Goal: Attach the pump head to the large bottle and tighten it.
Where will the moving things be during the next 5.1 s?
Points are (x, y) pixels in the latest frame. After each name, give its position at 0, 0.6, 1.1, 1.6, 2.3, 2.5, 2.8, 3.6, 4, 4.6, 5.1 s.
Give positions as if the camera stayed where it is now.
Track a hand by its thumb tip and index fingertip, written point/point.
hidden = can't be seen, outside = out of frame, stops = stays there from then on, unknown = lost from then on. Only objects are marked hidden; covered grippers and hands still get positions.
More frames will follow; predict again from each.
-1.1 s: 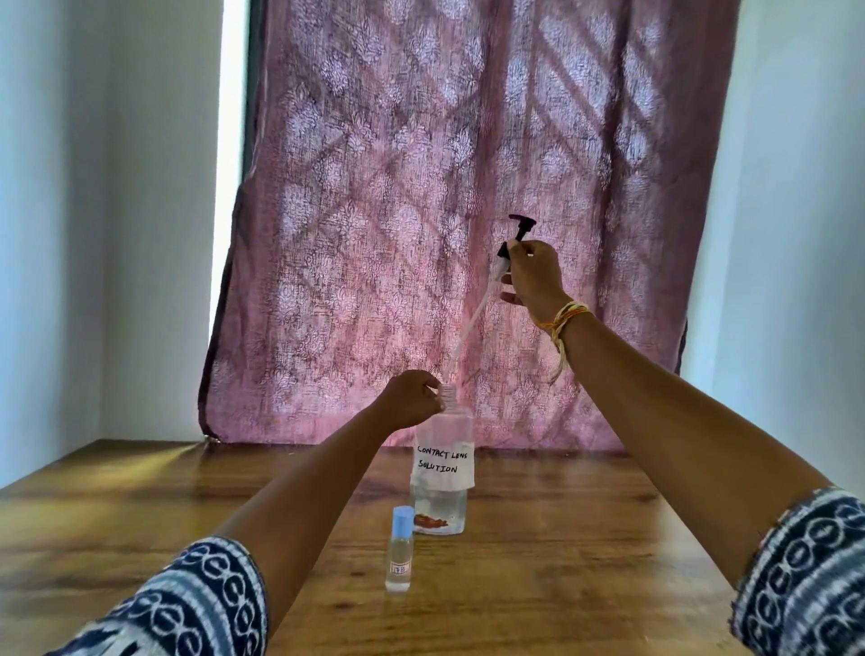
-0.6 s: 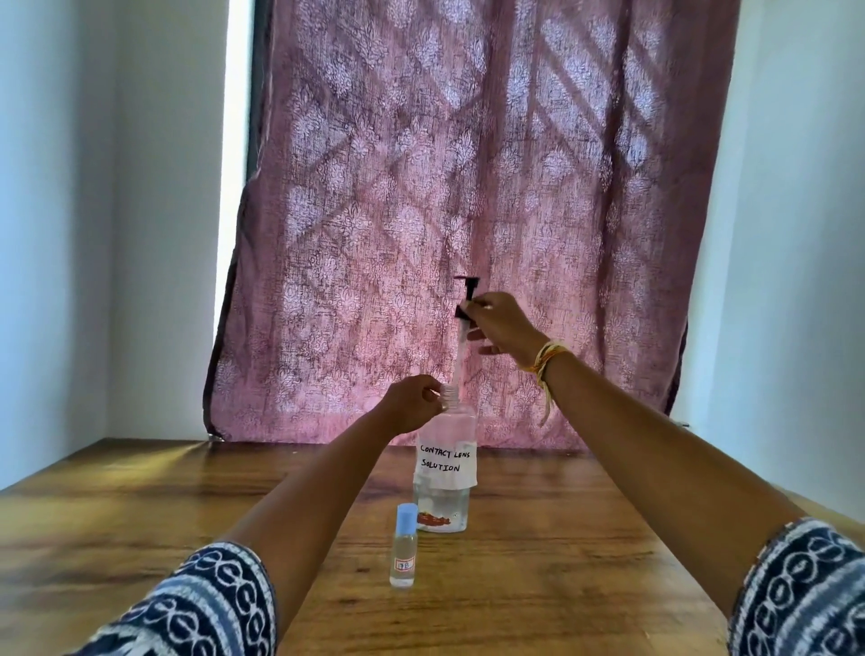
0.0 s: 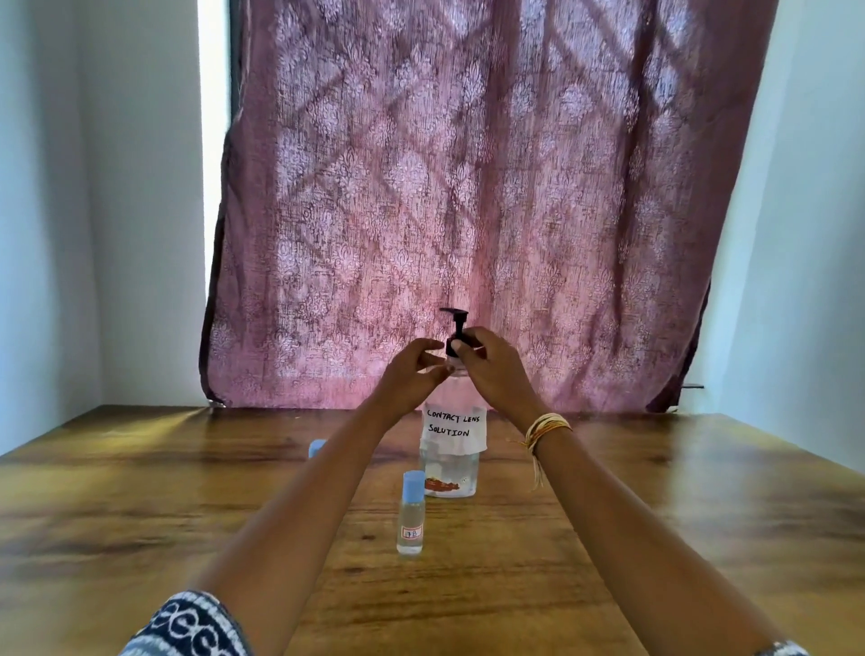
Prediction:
left hand: (450, 367)/(443, 348) (452, 368)/(459, 359) (454, 370)/(458, 367) (451, 367)/(456, 364) (449, 369)/(455, 363) (452, 367)/(454, 364) (452, 368)/(455, 363) (450, 369)/(453, 364) (450, 369)/(455, 362) (451, 372)/(455, 365) (463, 381)/(457, 364)
right hand: (457, 343)/(453, 343) (447, 346)/(461, 346) (462, 356)/(458, 330) (446, 357)/(450, 332) (456, 357)/(449, 334) (441, 356)/(444, 334) (454, 357)/(445, 332) (458, 358)/(452, 331) (459, 357)/(446, 326) (455, 356)/(442, 334) (450, 357)/(449, 339)

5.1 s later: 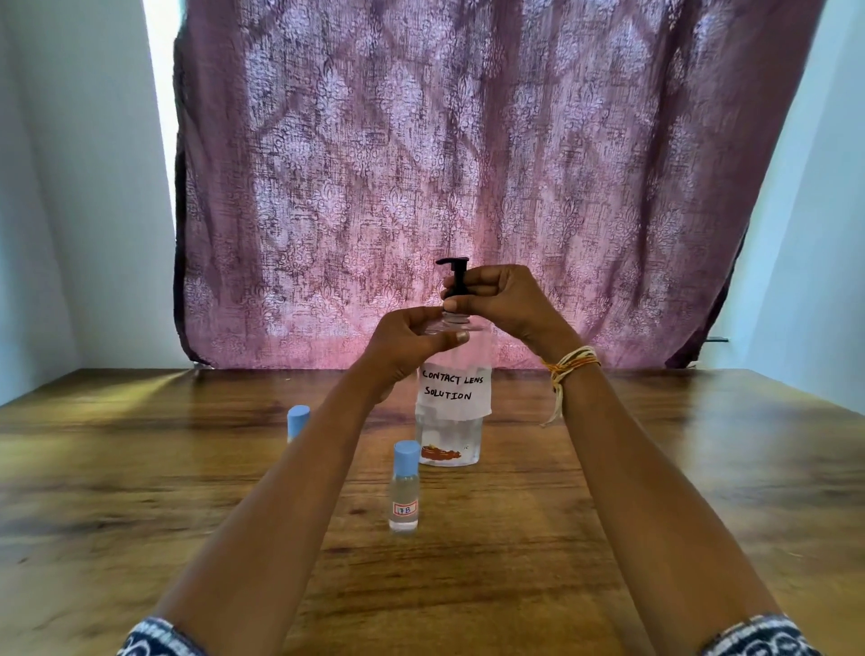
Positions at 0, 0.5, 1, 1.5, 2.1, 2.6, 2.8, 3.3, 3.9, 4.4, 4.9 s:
black pump head with dip tube: (458, 283) (457, 287) (457, 286) (462, 288) (465, 290) (487, 274) (479, 268) stops
large clear labelled bottle: (453, 392) (453, 396) (457, 394) (459, 396) (462, 400) (483, 357) (477, 342) (470, 340) stops
small clear bottle with blue cap: (404, 486) (404, 486) (404, 486) (404, 486) (406, 464) (421, 383) (428, 370) stops
small clear bottle with blue cap: (299, 440) (299, 440) (299, 440) (299, 440) (299, 440) (299, 440) (299, 440) (299, 440) (299, 440) (299, 440) (316, 433)
left hand: (465, 336)/(457, 317) (465, 338)/(457, 315) (469, 338)/(439, 320) (392, 439)/(410, 420) (405, 489)/(403, 475) (426, 396)/(415, 376) (428, 386)/(418, 368) (433, 394)/(408, 371) (417, 449)/(408, 425) (325, 489)/(311, 499) (331, 458)/(310, 442)
right hand: (449, 308)/(448, 288) (453, 320)/(465, 292) (452, 439)/(458, 396) (449, 454)/(452, 415) (450, 456)/(454, 419) (466, 403)/(470, 364) (457, 390)/(461, 351) (463, 401)/(481, 369) (447, 457)/(455, 449) (397, 478)/(397, 479) (396, 456)/(395, 452)

